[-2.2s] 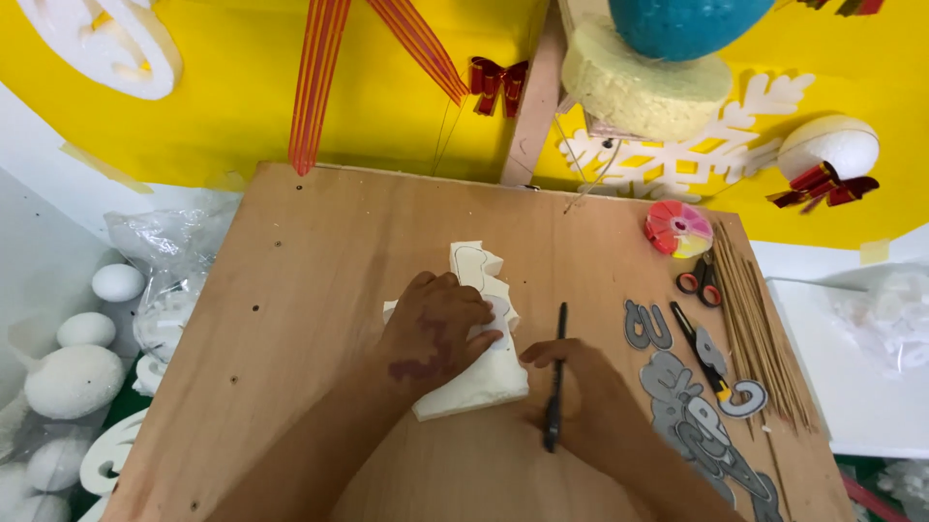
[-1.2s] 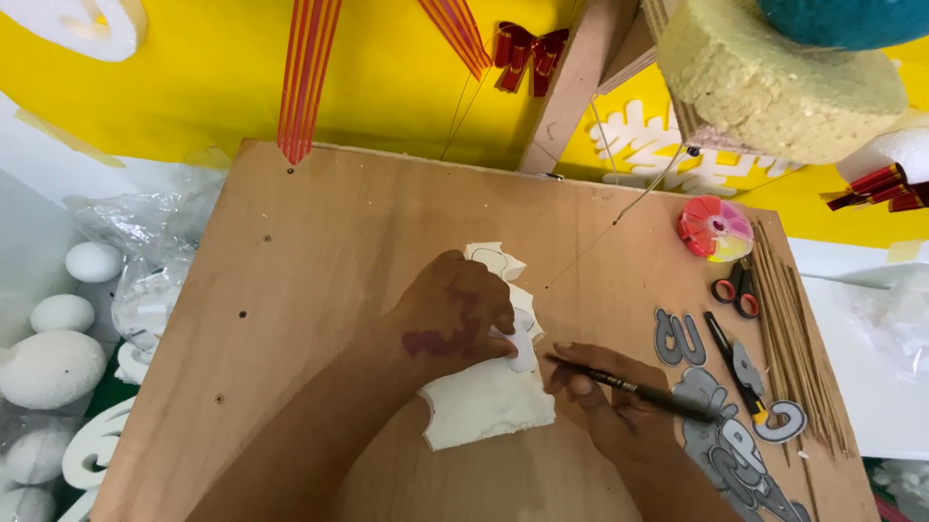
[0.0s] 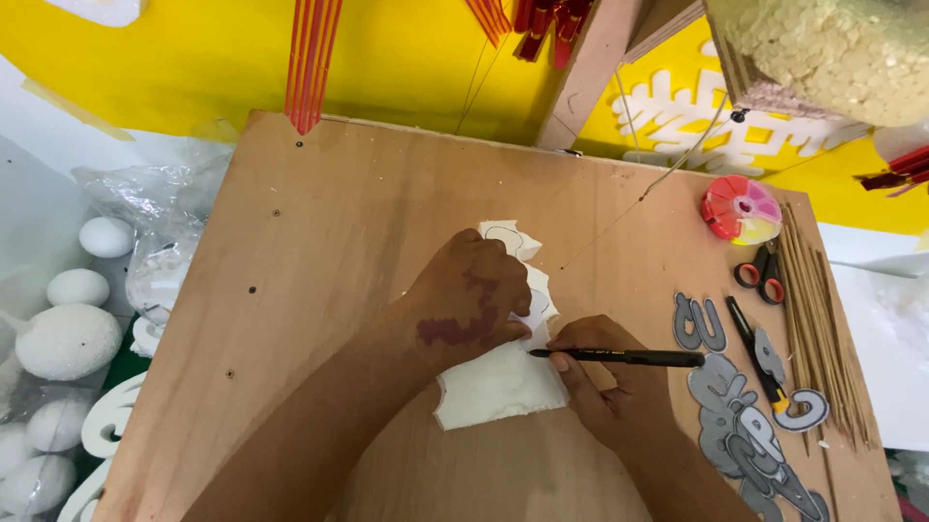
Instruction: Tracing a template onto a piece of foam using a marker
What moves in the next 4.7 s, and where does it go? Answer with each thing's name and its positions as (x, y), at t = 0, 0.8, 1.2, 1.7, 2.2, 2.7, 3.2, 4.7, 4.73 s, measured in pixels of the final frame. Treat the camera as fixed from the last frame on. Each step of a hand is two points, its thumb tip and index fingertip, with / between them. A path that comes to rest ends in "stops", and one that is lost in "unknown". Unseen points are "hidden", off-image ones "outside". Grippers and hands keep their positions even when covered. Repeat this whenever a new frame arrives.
black marker pen: (617, 357) (618, 360) (628, 350) (636, 341) (633, 351) (626, 351) (632, 356) (638, 368) (638, 369)
left hand: (525, 338)/(512, 321) (526, 339)/(516, 320) (527, 338)/(517, 320) (529, 339)/(514, 320) (536, 340)/(494, 330) (536, 341)/(492, 329) (537, 341)/(494, 330) stops
right hand: (559, 354)/(552, 348) (561, 355)/(554, 350) (570, 347)/(563, 352) (577, 339)/(576, 346) (579, 332)/(572, 321) (572, 333)/(568, 324) (574, 337)/(564, 331) (575, 351)/(571, 358) (573, 353)/(569, 360)

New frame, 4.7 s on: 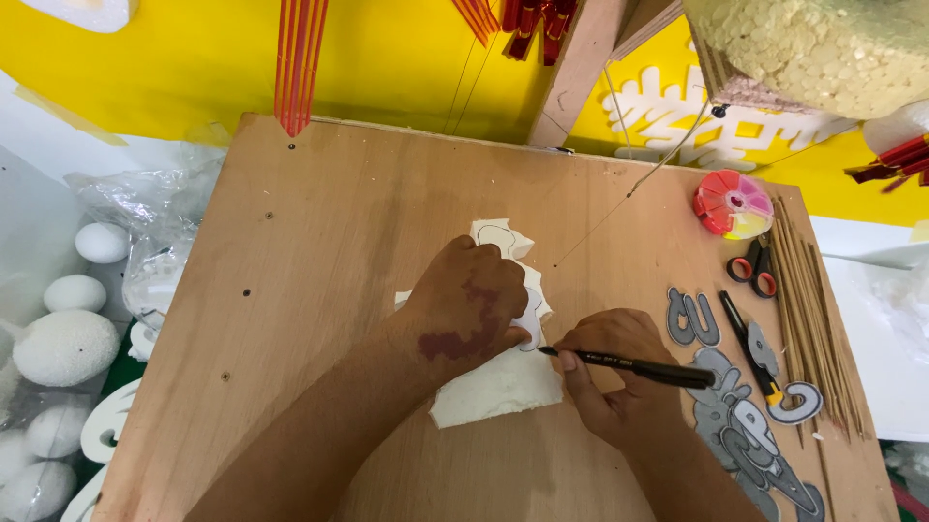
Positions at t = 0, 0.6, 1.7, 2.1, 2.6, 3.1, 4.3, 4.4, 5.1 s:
black marker pen: (627, 364) (637, 373) (587, 323) (585, 323) (587, 324) (582, 328) stops
left hand: (529, 339)/(493, 329) (529, 338)/(490, 326) (526, 328)/(505, 322) (529, 320)/(503, 322) (528, 326)/(506, 321) (495, 322)/(496, 332) (489, 320)/(490, 338) stops
right hand: (563, 350)/(560, 357) (571, 351)/(565, 353) (534, 326)/(530, 314) (528, 326)/(525, 317) (532, 328)/(528, 327) (535, 331)/(529, 330) (540, 339)/(534, 332) (540, 340)/(537, 334) (536, 335)/(530, 325)

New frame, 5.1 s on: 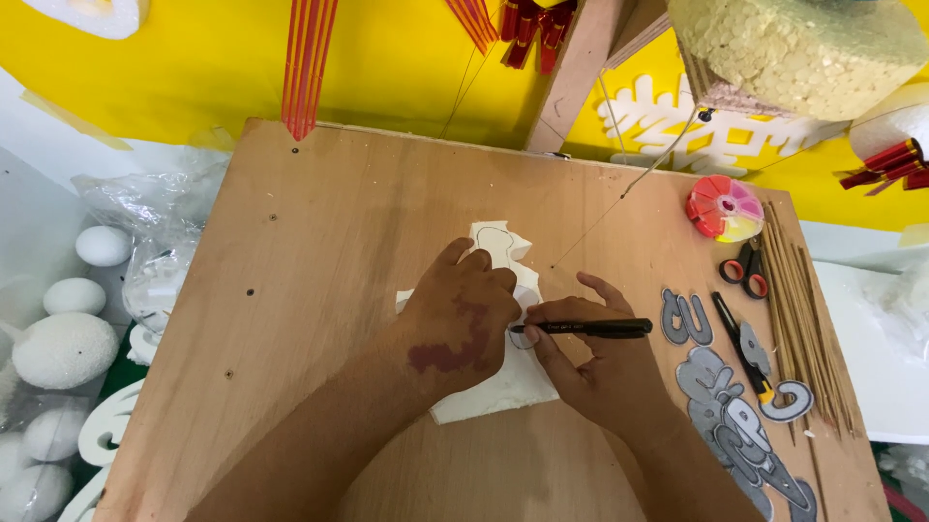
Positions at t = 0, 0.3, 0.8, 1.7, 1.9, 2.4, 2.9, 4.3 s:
black marker pen: (581, 328) (581, 329) (645, 315) (581, 281) (583, 275) (579, 275) (584, 275) (601, 275)
left hand: (488, 314)/(491, 334) (490, 317)/(495, 335) (488, 333)/(487, 347) (521, 387)/(516, 306) (524, 388)/(515, 306) (524, 386)/(513, 304) (517, 382)/(503, 348) (518, 381)/(500, 362)
right hand: (533, 331)/(528, 322) (533, 332)/(528, 322) (586, 306)/(579, 302) (533, 283)/(533, 282) (538, 278)/(537, 277) (534, 279)/(536, 277) (537, 278)/(540, 276) (555, 278)/(557, 280)

